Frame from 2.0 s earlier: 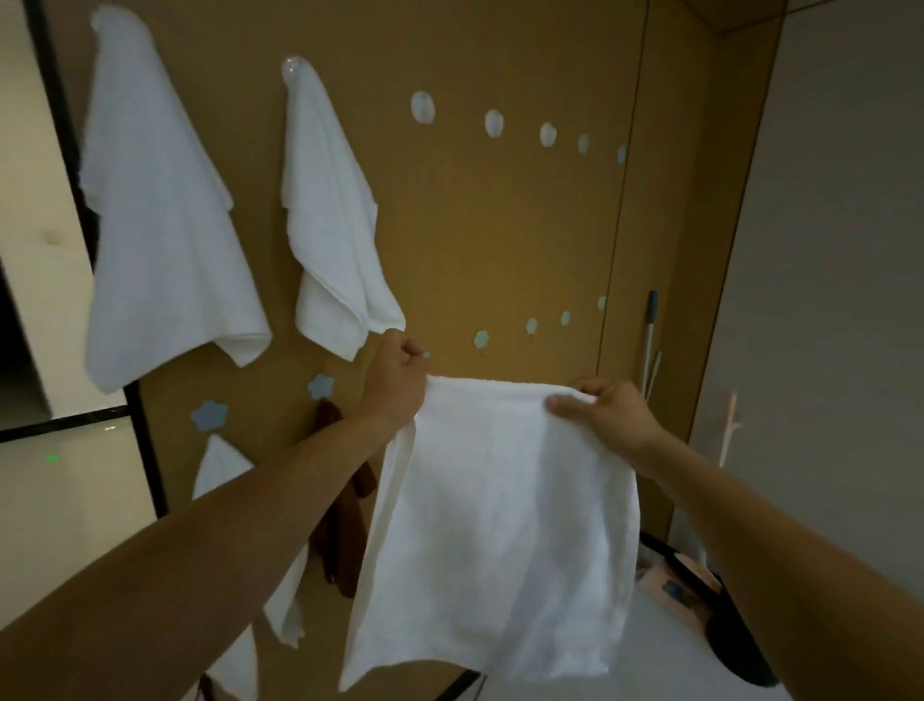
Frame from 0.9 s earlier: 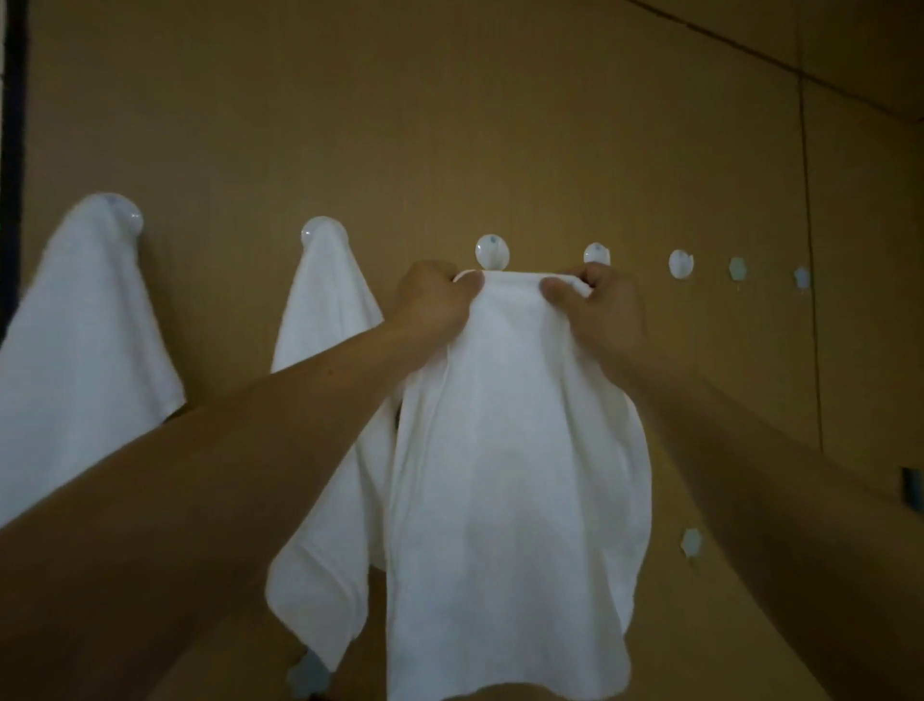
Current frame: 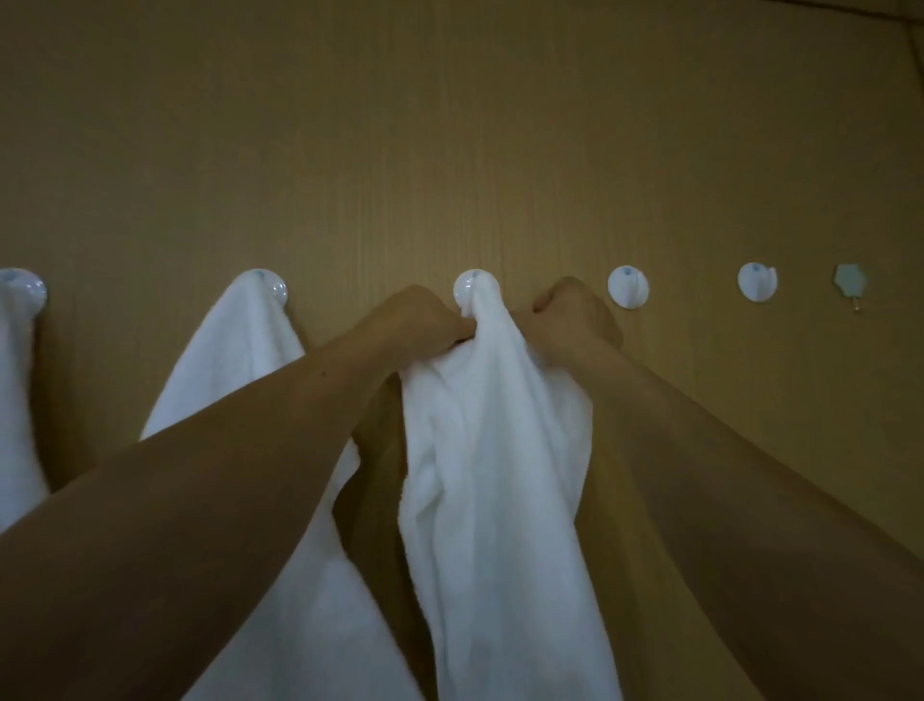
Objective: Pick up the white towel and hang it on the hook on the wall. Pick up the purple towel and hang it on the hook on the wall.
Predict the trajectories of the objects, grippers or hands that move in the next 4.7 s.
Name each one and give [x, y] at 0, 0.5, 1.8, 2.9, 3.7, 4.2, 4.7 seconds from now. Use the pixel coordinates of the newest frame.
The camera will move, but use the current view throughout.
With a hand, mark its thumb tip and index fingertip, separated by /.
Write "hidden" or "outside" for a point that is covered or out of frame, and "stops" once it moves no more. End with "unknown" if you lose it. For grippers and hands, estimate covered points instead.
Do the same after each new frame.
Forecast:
left hand: [468, 317]/[447, 338] [484, 318]/[465, 342] outside unknown
right hand: [511, 308]/[534, 325] [496, 334]/[493, 352] outside unknown

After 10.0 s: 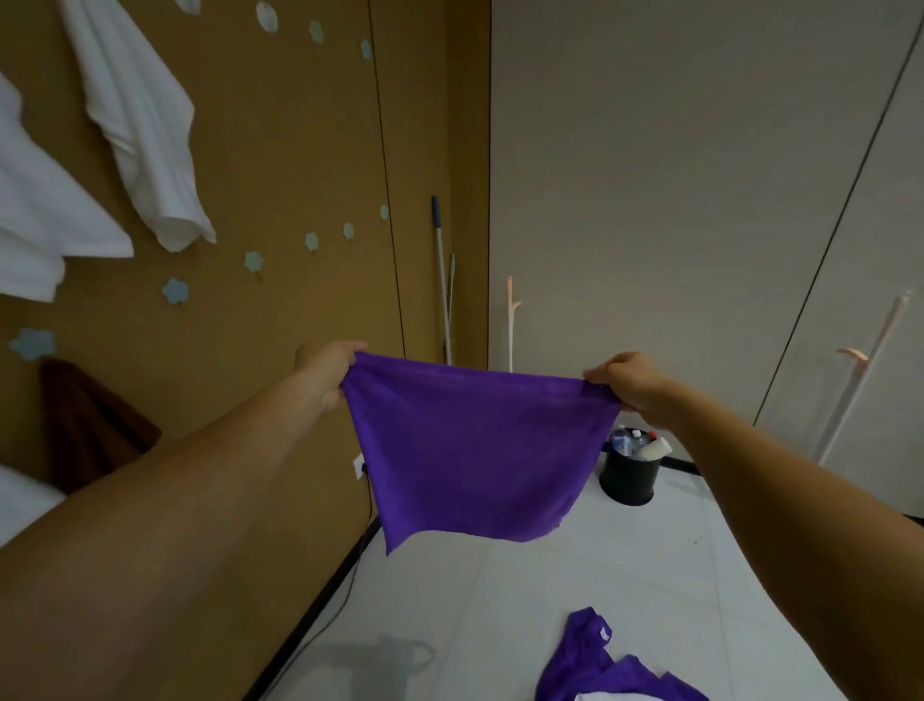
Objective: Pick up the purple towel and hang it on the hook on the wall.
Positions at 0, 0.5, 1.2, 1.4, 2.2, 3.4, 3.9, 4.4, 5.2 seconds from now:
purple towel: [474, 448] [380, 471] [244, 421] [232, 400] [217, 359] [229, 375] [210, 391] [250, 401] [250, 401]
left hand: [348, 370]/[368, 348] [268, 390]/[242, 401] [193, 337]/[183, 340] [179, 327]/[178, 334] [159, 314]/[150, 323] [214, 375]/[198, 359] [215, 441]/[208, 440] [273, 479]/[267, 459] outside
right hand: [582, 378]/[590, 385] [461, 369]/[480, 375] [240, 331]/[248, 333] [228, 315]/[236, 323] [203, 302]/[211, 307] [224, 347]/[208, 336] [253, 396]/[241, 379] [310, 442]/[317, 419] outside

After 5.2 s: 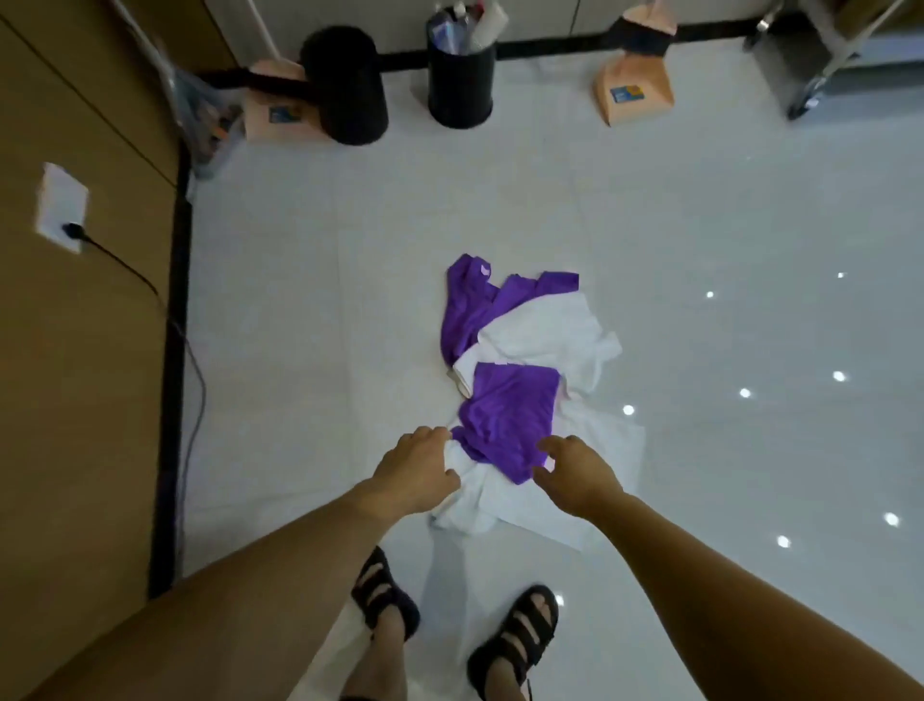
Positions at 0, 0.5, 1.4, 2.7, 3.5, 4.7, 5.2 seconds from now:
purple towel: [508, 419] [508, 419] [504, 374] hidden hidden outside outside
left hand: [457, 470]/[447, 432] [474, 471]/[468, 454] [511, 417]/[500, 387] unknown
right hand: [530, 470]/[537, 449] [504, 467]/[510, 460] [542, 359]/[538, 365] unknown

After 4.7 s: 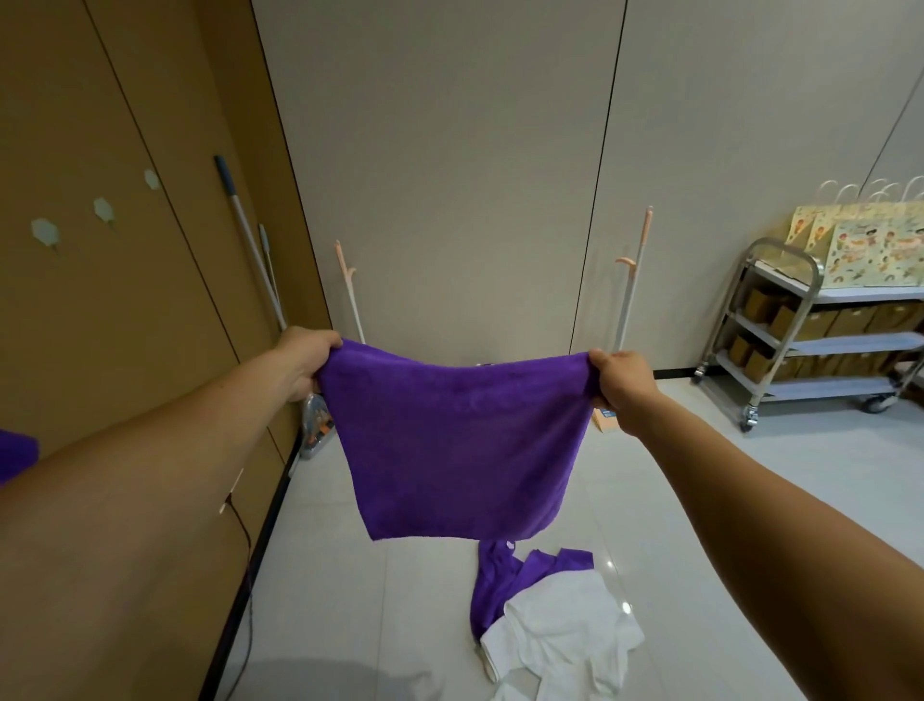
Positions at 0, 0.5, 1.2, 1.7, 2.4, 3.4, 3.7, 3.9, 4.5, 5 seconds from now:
purple towel: [459, 445] [435, 428] [337, 430] [182, 371] [102, 357] [62, 371] [66, 369] [58, 373] [47, 384] [64, 382]
left hand: [342, 344]/[341, 345] [321, 347]/[315, 349] [203, 396]/[195, 392] [40, 313]/[40, 335] [12, 287]/outside outside [40, 339]/outside [27, 357]/[9, 345] [46, 384]/outside [79, 383]/[30, 344]
right hand: [590, 354]/[587, 372] [550, 337]/[557, 335] [404, 311]/[414, 299] [265, 271]/[271, 271] [58, 264]/[71, 272] [6, 309]/outside [27, 332]/outside [31, 334]/outside [58, 351]/[42, 350] [126, 332]/[132, 321]

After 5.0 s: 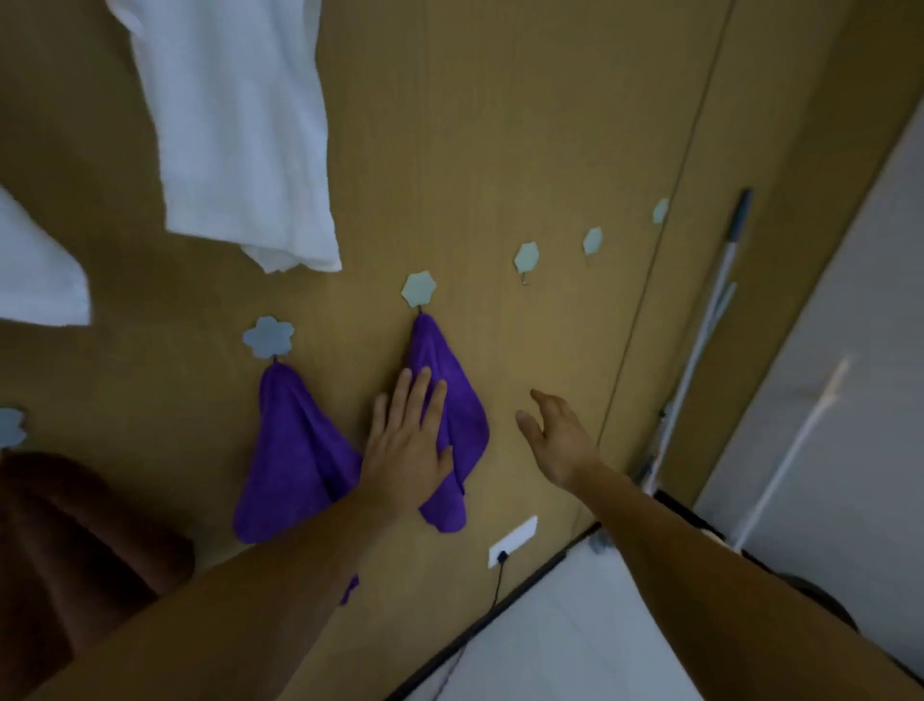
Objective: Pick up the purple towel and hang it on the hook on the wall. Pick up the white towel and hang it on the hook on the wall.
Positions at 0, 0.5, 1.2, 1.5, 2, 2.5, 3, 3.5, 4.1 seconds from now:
left hand: [447, 451]/[436, 384] outside/[648, 619] outside outside outside outside unknown
right hand: [521, 414]/[536, 392] outside outside outside outside outside unknown

